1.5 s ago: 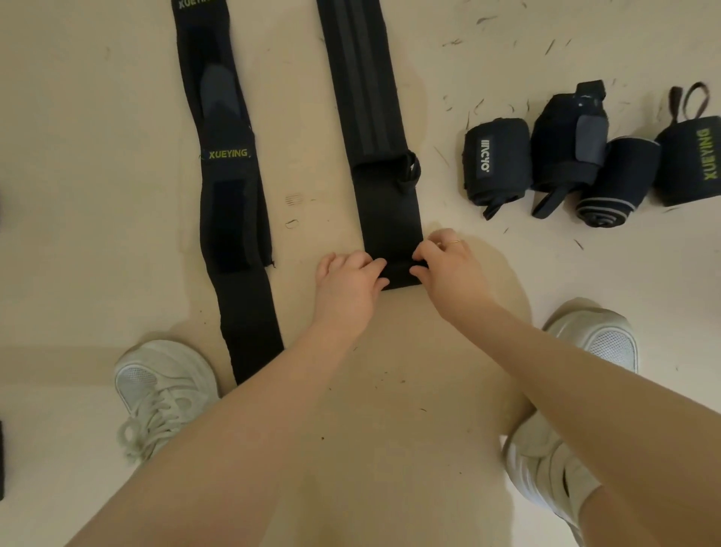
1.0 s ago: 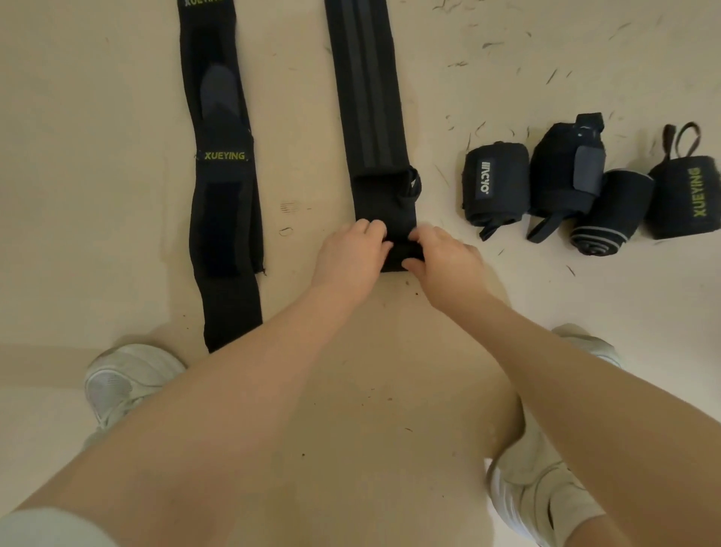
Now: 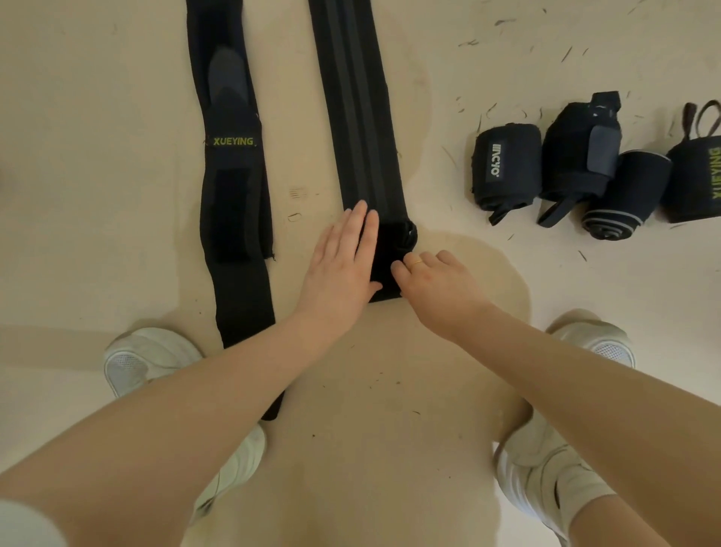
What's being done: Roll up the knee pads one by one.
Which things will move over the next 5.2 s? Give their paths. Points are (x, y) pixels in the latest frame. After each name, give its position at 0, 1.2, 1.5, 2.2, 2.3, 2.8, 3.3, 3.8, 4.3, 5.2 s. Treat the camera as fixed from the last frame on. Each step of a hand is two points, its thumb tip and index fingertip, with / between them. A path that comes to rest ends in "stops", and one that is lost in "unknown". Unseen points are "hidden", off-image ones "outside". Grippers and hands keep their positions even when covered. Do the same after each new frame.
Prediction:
black knee wrap with grey stripes: (365, 152) (361, 128) (359, 125) (359, 110) (363, 99) (401, 115) hidden hidden hidden hidden
left hand: (374, 281)/(367, 212) (367, 241)/(374, 220) (377, 243)/(366, 207) (364, 187)/(354, 184) (375, 193)/(357, 177) unknown
right hand: (410, 293)/(398, 267) (402, 253)/(390, 224) (395, 219)/(386, 203) (393, 215)/(390, 184) (388, 209)/(395, 196) outside unknown

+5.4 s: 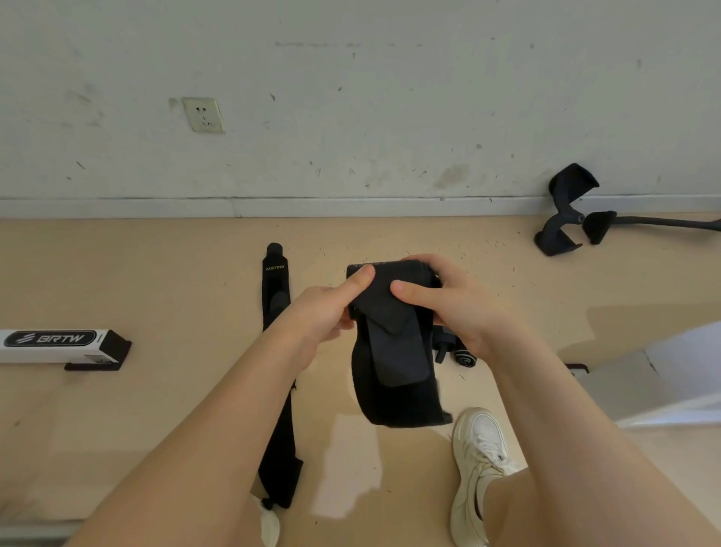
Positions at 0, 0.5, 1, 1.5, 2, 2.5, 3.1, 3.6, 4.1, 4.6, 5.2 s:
black knee wrap with grey stripes: (393, 327) (387, 321) (363, 304) (353, 290) (348, 293) (377, 293) (388, 292) (387, 307) (393, 305) (386, 296) (390, 298)
left hand: (377, 267)/(365, 297) (384, 287)/(345, 252) (366, 281)/(326, 247) (355, 277)/(322, 240) (348, 269)/(316, 237) (364, 259)/(349, 255) (378, 275)/(367, 301) (387, 296)/(368, 251) (388, 299)/(359, 253) (376, 278)/(357, 258) (373, 284)/(355, 257)
right hand: (389, 283)/(395, 262) (391, 277)/(416, 249) (387, 313)/(387, 313) (372, 314)/(365, 322) (372, 301)/(352, 303) (366, 299)/(388, 235) (381, 303)/(389, 250) (383, 278)/(391, 277) (403, 258)/(402, 272) (389, 283)/(400, 252) (398, 318)/(400, 245)

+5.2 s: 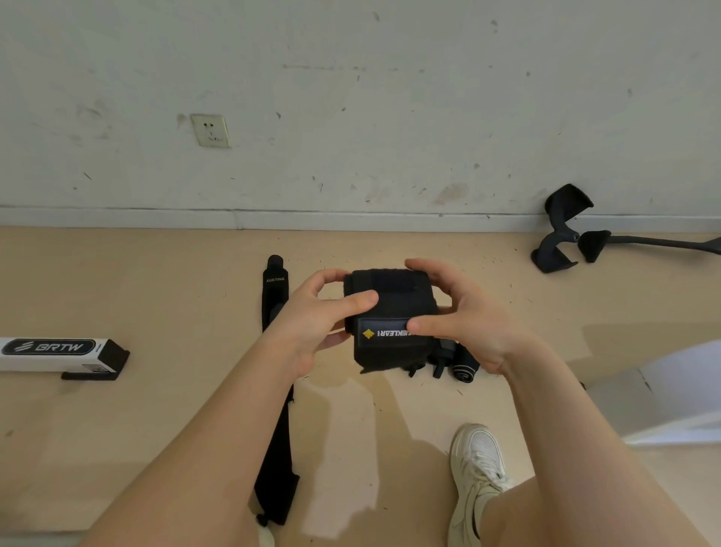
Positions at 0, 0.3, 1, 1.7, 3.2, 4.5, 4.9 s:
black knee wrap with grey stripes: (392, 315) (394, 312) (391, 321) (387, 295) (385, 298) (385, 340) (385, 340)
black knee wrap with yellow XUEYING lettering: (273, 316) (273, 316) (273, 316) (273, 316) (273, 316) (279, 372) (343, 364)
left hand: (376, 301)/(358, 274) (381, 301)/(361, 262) (389, 325)/(364, 287) (381, 298)/(362, 302) (380, 286)/(373, 298) (298, 379)/(279, 353) (342, 369)/(335, 354)
right hand: (400, 335)/(402, 264) (407, 298)/(405, 274) (392, 306)/(402, 289) (390, 289)/(392, 295) (399, 293)/(388, 298) (326, 364)/(327, 357) (349, 361)/(354, 344)

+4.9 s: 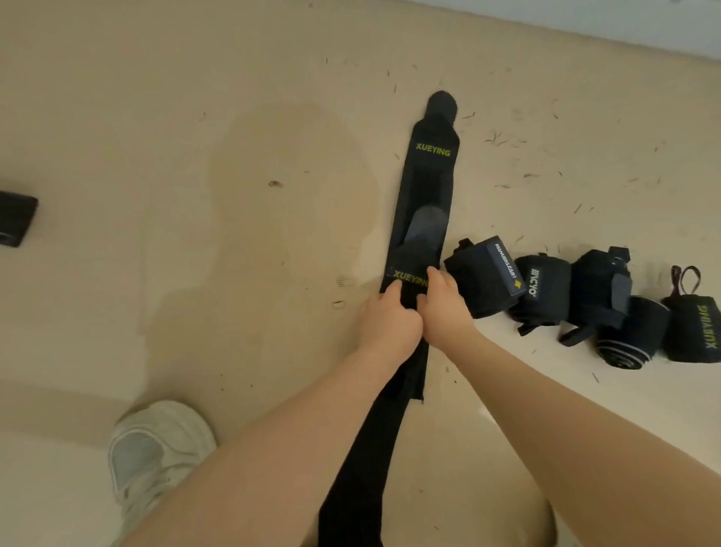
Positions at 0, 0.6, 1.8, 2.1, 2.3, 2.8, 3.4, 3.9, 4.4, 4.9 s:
black knee wrap with yellow XUEYING lettering: (408, 299) (438, 301) (399, 278) (403, 287) (399, 284) (400, 271) (396, 264) (396, 258) stops
left hand: (407, 310)/(394, 274) (407, 222)/(431, 210) (405, 393)/(391, 376) (388, 445)/(406, 417) (387, 484)/(383, 454) (399, 466)/(394, 457) (394, 460)/(395, 442) (398, 436)/(394, 426) (417, 408)/(401, 396) (411, 417)/(404, 402)
right hand: (419, 294)/(429, 260) (420, 221)/(419, 176) (434, 407)/(440, 371) (433, 488)/(434, 465) (437, 505)/(430, 466) (429, 458)/(418, 431) (441, 460)/(428, 435) (424, 443)/(425, 417) (424, 397)/(430, 385) (432, 400)/(423, 384)

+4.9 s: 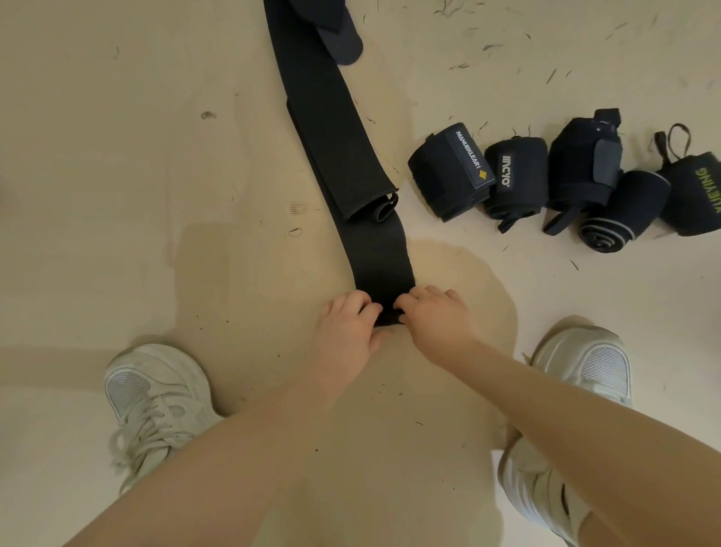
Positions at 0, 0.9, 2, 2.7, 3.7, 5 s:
black knee wrap with yellow XUEYING lettering: (351, 169) (344, 175) (348, 177) (349, 172) (346, 171) (385, 178)
left hand: (382, 329)/(375, 317) (379, 318)/(377, 298) (370, 307)/(361, 289) (362, 311)/(358, 299) (353, 284)/(351, 263) (375, 186)/(355, 124)
right hand: (400, 310)/(392, 297) (397, 307)/(394, 295) (396, 306)/(394, 286) (393, 281)/(380, 248) (368, 286)/(375, 270) (401, 188)/(409, 165)

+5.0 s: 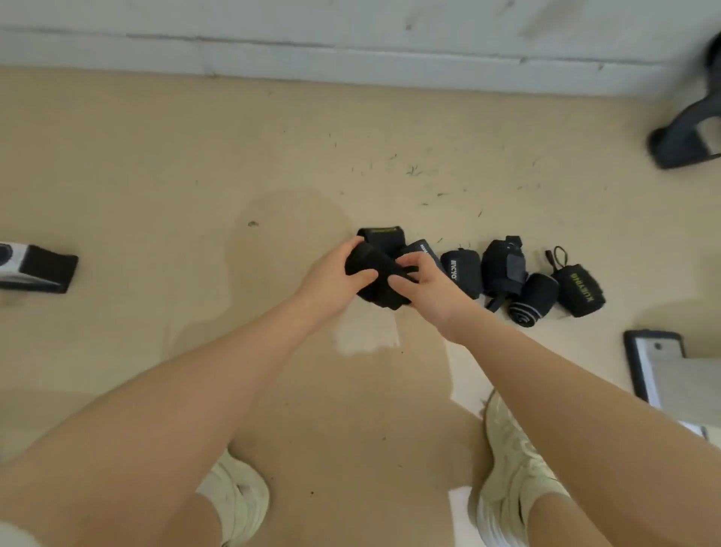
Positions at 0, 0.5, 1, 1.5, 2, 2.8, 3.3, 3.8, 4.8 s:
black knee wrap with yellow XUEYING lettering: (380, 268) (441, 371) (496, 382) (478, 376) (551, 363) (549, 389) (491, 412) (465, 360) (516, 381)
left hand: (374, 273)/(363, 238) (462, 255)/(385, 76) (457, 314)/(454, 211) (466, 314)/(473, 198) (471, 241)/(470, 267) (487, 371)/(461, 301) (440, 393)/(427, 312) (380, 376)/(393, 250) (478, 436)/(500, 334)
right hand: (389, 275)/(394, 262) (532, 174)/(515, 164) (543, 326)/(583, 194) (598, 232)/(526, 284) (576, 319)/(634, 150) (554, 381)/(551, 310) (602, 450)/(548, 397) (710, 325)/(680, 287) (579, 316)/(556, 344)

